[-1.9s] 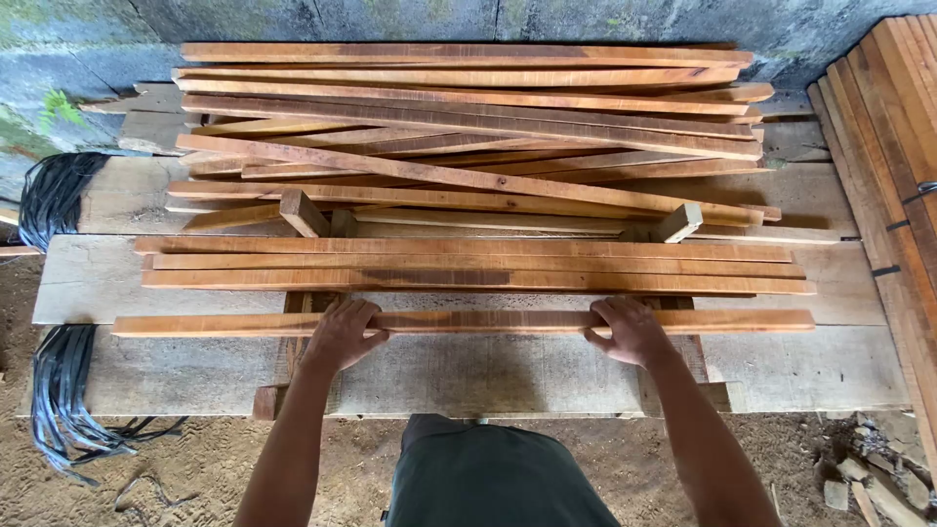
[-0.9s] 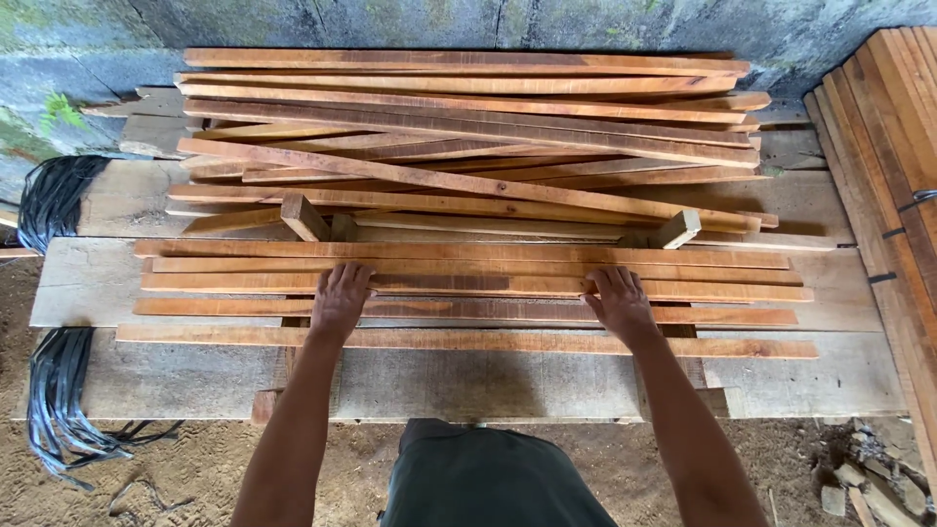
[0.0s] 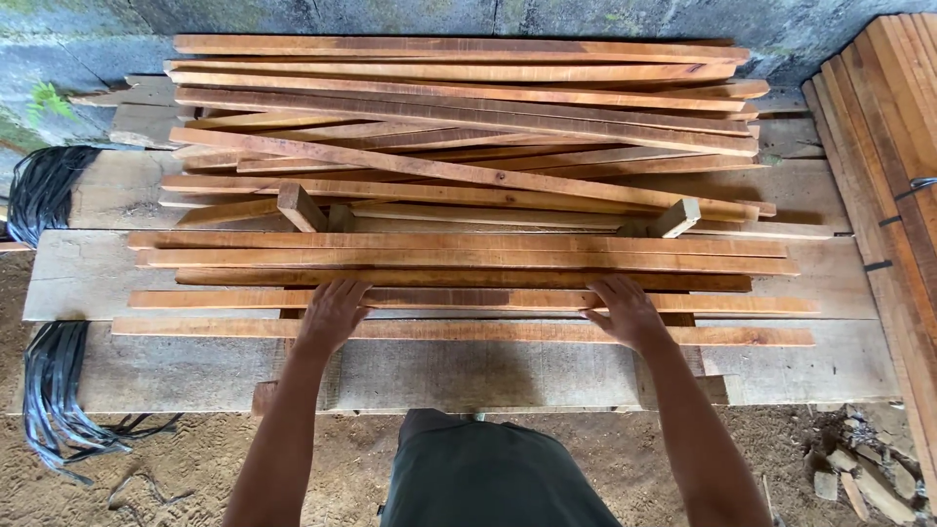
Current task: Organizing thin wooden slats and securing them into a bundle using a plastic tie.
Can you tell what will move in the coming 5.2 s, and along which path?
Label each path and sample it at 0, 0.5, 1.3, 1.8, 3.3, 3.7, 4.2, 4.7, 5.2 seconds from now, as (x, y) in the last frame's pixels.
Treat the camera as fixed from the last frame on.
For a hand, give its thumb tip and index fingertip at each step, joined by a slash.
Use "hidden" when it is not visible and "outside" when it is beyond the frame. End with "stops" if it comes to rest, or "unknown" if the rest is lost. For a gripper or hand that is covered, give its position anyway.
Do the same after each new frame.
long pale wooden slat: (464, 331) (468, 327) (466, 274) (468, 277) (475, 274) (480, 271) (472, 273) stops
left hand: (363, 309)/(368, 286) (373, 335)/(370, 315) (369, 286)/(372, 262) (372, 282)/(377, 267) (362, 281)/(370, 261) (356, 277)/(363, 261) (367, 283)/(362, 264) (401, 289)/(404, 239) (413, 288)/(413, 233)
right hand: (588, 313)/(589, 285) (573, 344)/(573, 322) (580, 288)/(580, 268) (586, 287)/(587, 274) (589, 287)/(588, 265) (587, 273)/(590, 260) (576, 282)/(584, 263) (567, 283)/(578, 239) (560, 285)/(571, 238)

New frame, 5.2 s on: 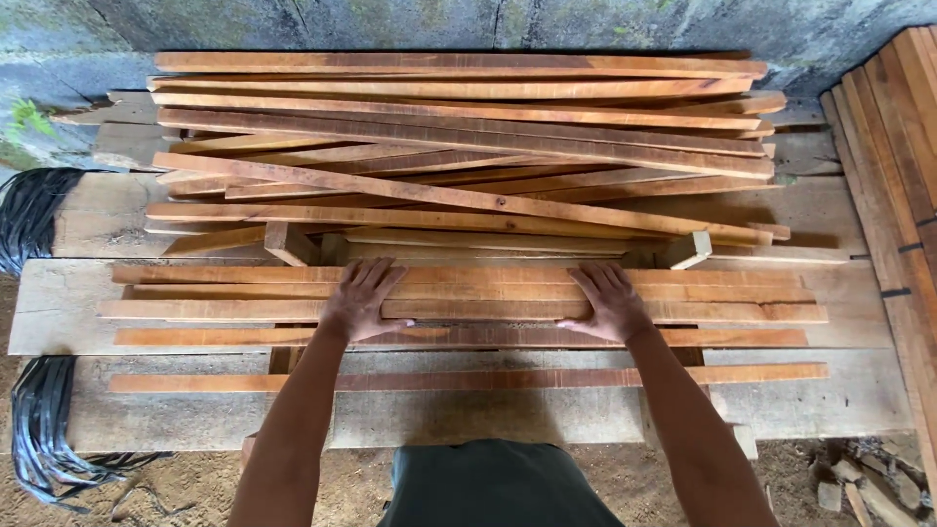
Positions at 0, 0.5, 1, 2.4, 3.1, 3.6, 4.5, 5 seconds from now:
shorter tan wooden slat: hidden hidden hidden hidden (469, 340) (469, 340) (467, 314) (468, 305)
left hand: (406, 326)/(405, 269) (404, 313)/(391, 293) (398, 328)/(391, 302) (403, 338)/(396, 313) (398, 321)/(394, 304) (389, 316)/(383, 302) (388, 328)/(378, 305) (382, 316)/(382, 295)
right hand: (558, 320)/(569, 272) (556, 315)/(564, 294) (556, 321)/(567, 301) (554, 331)/(561, 303) (558, 328)/(562, 304) (556, 311)/(572, 307) (566, 322)/(571, 301) (560, 316)/(566, 297)

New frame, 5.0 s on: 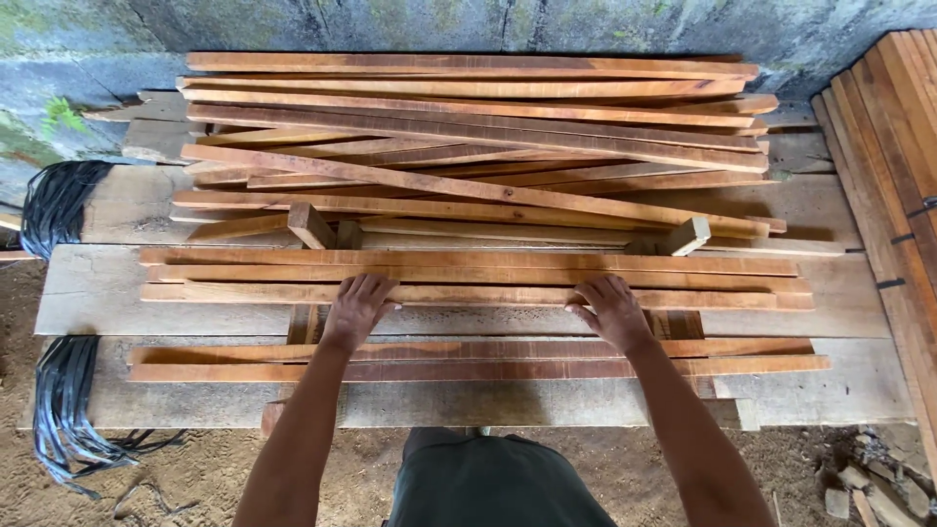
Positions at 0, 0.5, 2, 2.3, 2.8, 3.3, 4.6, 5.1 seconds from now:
left hand: (394, 303)/(395, 282) (427, 303)/(426, 247) (420, 292)/(407, 262) (422, 304)/(419, 244) (419, 299)/(411, 272) (420, 296)/(404, 274) (428, 299)/(419, 240) (425, 301)/(400, 243)
right hand: (569, 305)/(574, 288) (561, 306)/(567, 253) (566, 297)/(578, 266) (561, 299)/(573, 252) (571, 300)/(583, 281) (571, 301)/(580, 279) (558, 299)/(569, 252) (559, 300)/(569, 253)

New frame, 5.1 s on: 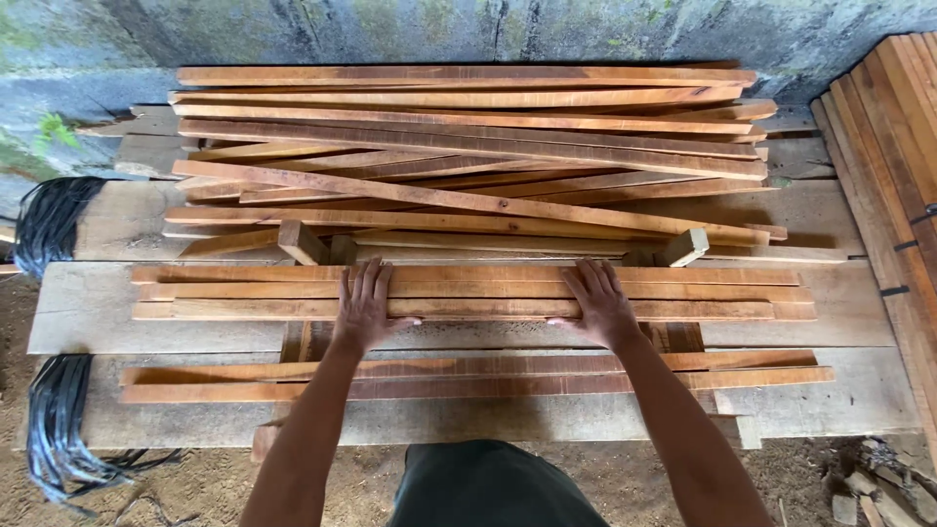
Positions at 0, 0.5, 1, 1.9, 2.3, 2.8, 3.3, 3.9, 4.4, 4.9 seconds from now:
orange slat with dark patch: (477, 386) (477, 386) (477, 386) (477, 386) (477, 395) (481, 334) (479, 329) (478, 331) (481, 324) (483, 325)
wooden slat with dark brown middle: (471, 366) (470, 364) (471, 344) (472, 327) (470, 331) hidden hidden hidden hidden hidden
left hand: (416, 322)/(390, 264) (404, 367)/(389, 352) (411, 345)/(386, 327) (390, 353)/(383, 332) (392, 403)/(372, 381) (394, 347)/(374, 322) (387, 340)/(375, 314) (388, 336)/(364, 317) (388, 332)/(372, 299) (409, 342)/(397, 283)
right hand: (551, 318)/(561, 271) (545, 371)/(554, 350) (543, 354)/(556, 332) (569, 349)/(576, 333) (567, 403)/(580, 376) (565, 346)/(579, 326) (565, 340)/(580, 314) (572, 338)/(585, 313) (568, 332)/(585, 301) (551, 339)/(570, 282)

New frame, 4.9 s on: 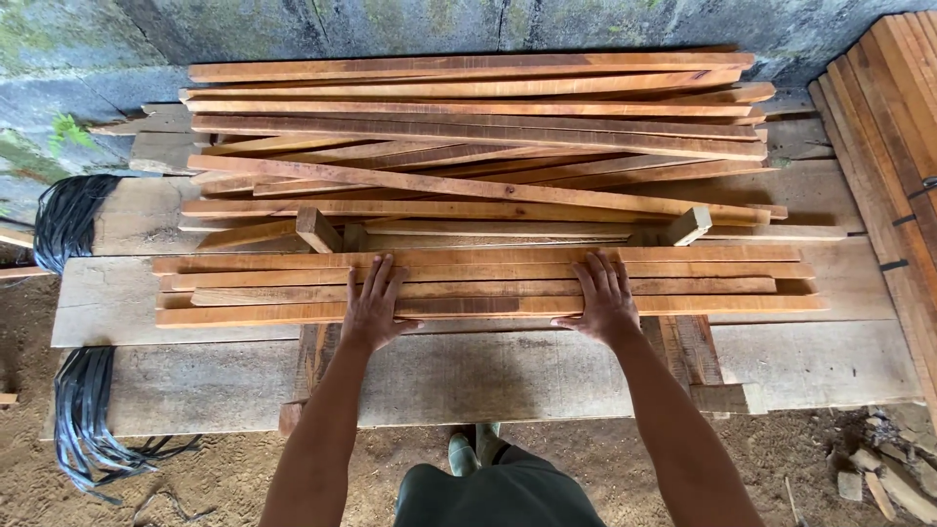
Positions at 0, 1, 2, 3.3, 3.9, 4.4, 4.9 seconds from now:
left hand: (418, 327)/(406, 270) (414, 321)/(406, 252) (488, 323)/(486, 254) (555, 319)/(562, 250) (637, 317)/(631, 247) (641, 317)/(626, 249) (645, 316)/(628, 247)
right hand: (557, 320)/(573, 263) (571, 316)/(575, 245) (569, 316)/(579, 247) (710, 313)/(726, 240) (714, 315)/(731, 244) (708, 311)/(728, 245) (661, 313)/(690, 246)

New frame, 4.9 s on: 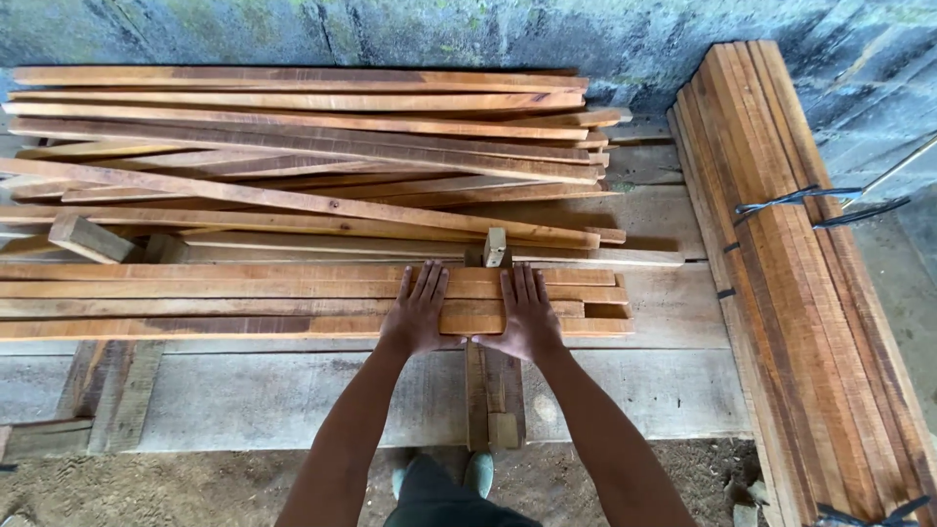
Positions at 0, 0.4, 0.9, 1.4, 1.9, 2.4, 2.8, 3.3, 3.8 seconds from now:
orange slat with dark patch: (284, 326) (281, 329) (294, 326) (290, 326) (280, 331) (289, 325) (275, 329) (282, 327) (249, 330)
left hand: (461, 341)/(446, 271) (394, 344)/(397, 274) (297, 346)/(278, 271) (299, 349)/(277, 273) (234, 347)/(212, 274) (238, 345)/(224, 270) (233, 350)/(219, 275) (246, 345)/(226, 271) (164, 355)/(160, 283)
right hand: (478, 339)/(503, 271) (482, 341)/(501, 269) (502, 341)/(520, 270) (356, 349)/(361, 273) (345, 347)/(349, 275) (349, 345)/(359, 272) (294, 350)/(293, 274) (303, 349)/(300, 274) (266, 351)/(285, 272)

